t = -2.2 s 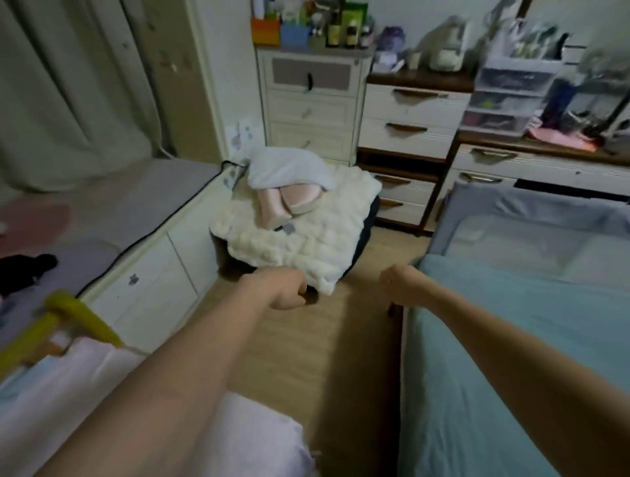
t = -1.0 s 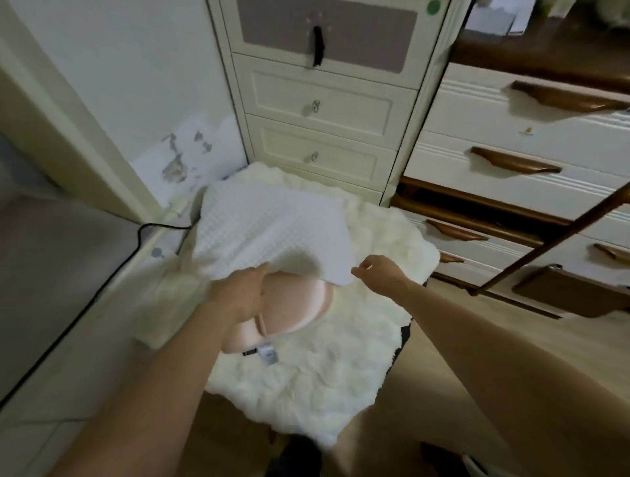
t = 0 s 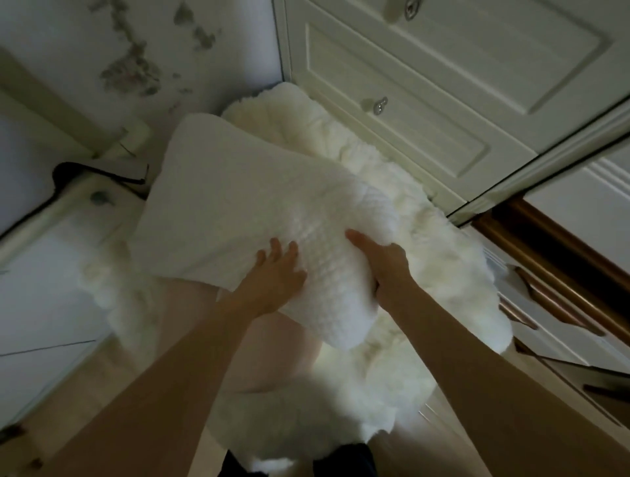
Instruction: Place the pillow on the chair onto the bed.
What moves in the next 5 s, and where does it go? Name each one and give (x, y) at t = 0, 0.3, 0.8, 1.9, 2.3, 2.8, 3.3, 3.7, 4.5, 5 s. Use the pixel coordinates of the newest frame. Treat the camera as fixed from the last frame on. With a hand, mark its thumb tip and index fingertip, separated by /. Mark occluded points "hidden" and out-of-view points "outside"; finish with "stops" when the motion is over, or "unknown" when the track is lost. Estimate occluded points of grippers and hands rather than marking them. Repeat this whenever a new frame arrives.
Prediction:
white quilted pillow: (268, 224) (228, 221) (218, 211) (179, 312) outside hidden hidden hidden hidden hidden
left hand: (302, 268)/(292, 240) (183, 229)/(193, 235) (177, 211)/(163, 212) (32, 293)/(52, 294) unknown
right hand: (345, 233)/(357, 243) (232, 215)/(249, 209) (200, 236)/(209, 192) (185, 258)/(198, 235) outside unknown

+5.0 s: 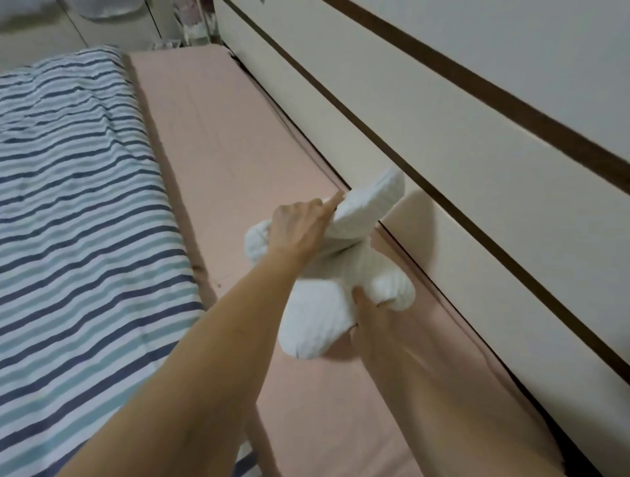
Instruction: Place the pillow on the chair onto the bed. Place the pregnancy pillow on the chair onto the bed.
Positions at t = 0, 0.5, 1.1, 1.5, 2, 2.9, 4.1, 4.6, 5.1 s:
white quilted pillow: (333, 268) (322, 285) (309, 272) (307, 265) (312, 274) stops
left hand: (316, 213)/(341, 187) (298, 224)/(317, 204) (287, 270)/(254, 273) (301, 307)/(277, 312) (379, 434)/(368, 383) outside/(490, 446) outside/(347, 449) outside outside
right hand: (350, 280)/(360, 288) (323, 236)/(312, 195) (333, 242)/(354, 228) (364, 272)/(399, 276) (471, 437)/(493, 432) outside (415, 437)/(430, 404) outside outside

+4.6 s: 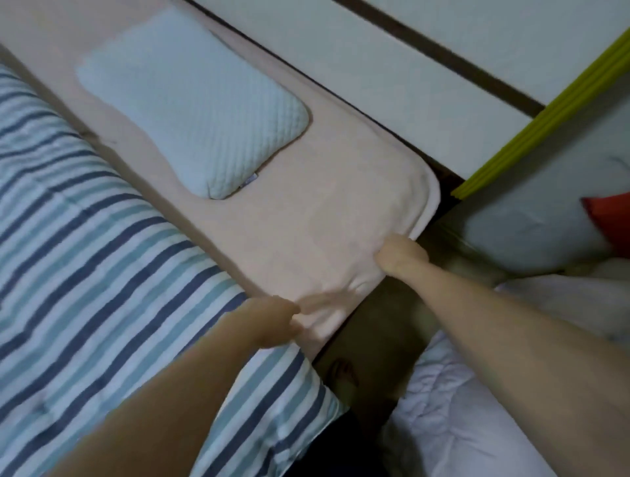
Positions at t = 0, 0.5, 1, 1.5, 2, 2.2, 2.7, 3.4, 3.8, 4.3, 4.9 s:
left hand: (300, 320)/(300, 308) outside unknown
right hand: (379, 247)/(384, 249) outside/(39, 238) unknown

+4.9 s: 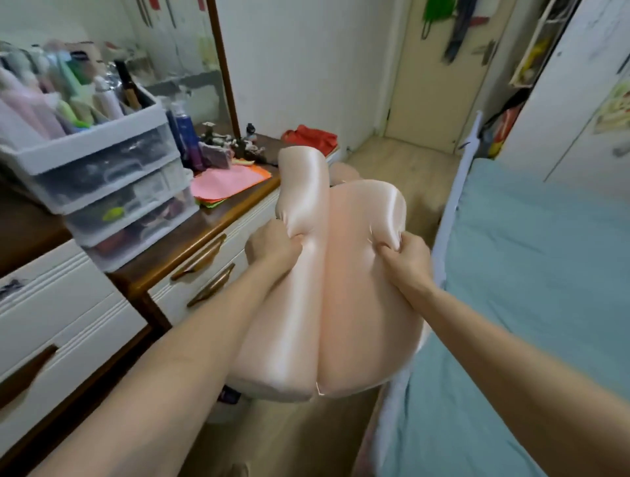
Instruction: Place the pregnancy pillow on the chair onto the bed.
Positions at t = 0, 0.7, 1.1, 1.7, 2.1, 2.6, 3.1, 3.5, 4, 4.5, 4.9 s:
pink satin pregnancy pillow: (330, 280) (367, 209) (390, 155) (432, 104) (464, 87) (506, 85) (571, 101) outside outside outside outside
left hand: (300, 233)/(279, 233) (349, 143)/(342, 143) (388, 96)/(381, 101) (439, 58)/(428, 59) (471, 48)/(460, 44) (508, 53)/(500, 52) (577, 68)/(580, 75) outside outside outside outside
right hand: (378, 241)/(383, 252) (402, 154)/(404, 167) (426, 100)/(425, 108) (462, 56)/(463, 65) (494, 46)/(493, 52) (529, 47)/(529, 52) (596, 61)/(594, 59) outside outside outside outside

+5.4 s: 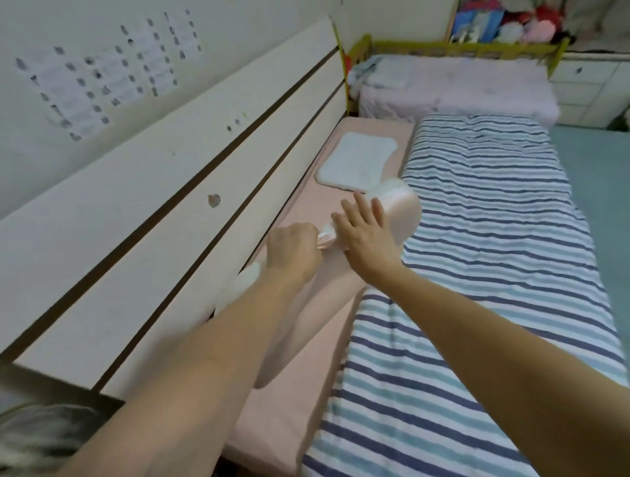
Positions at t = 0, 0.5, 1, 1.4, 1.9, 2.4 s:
pink satin pregnancy pillow: (320, 285) (312, 264) (283, 275) (281, 279) (288, 281) (300, 280)
left hand: (310, 241)/(312, 237) (299, 247)/(297, 250) (258, 254)/(257, 257) (269, 259)/(257, 246) (309, 273)/(311, 263) (307, 280)/(308, 263)
right hand: (349, 234)/(335, 209) (310, 227)/(312, 234) (263, 242)/(260, 238) (302, 259)/(316, 244) (321, 267)/(344, 263) (325, 269)/(350, 260)

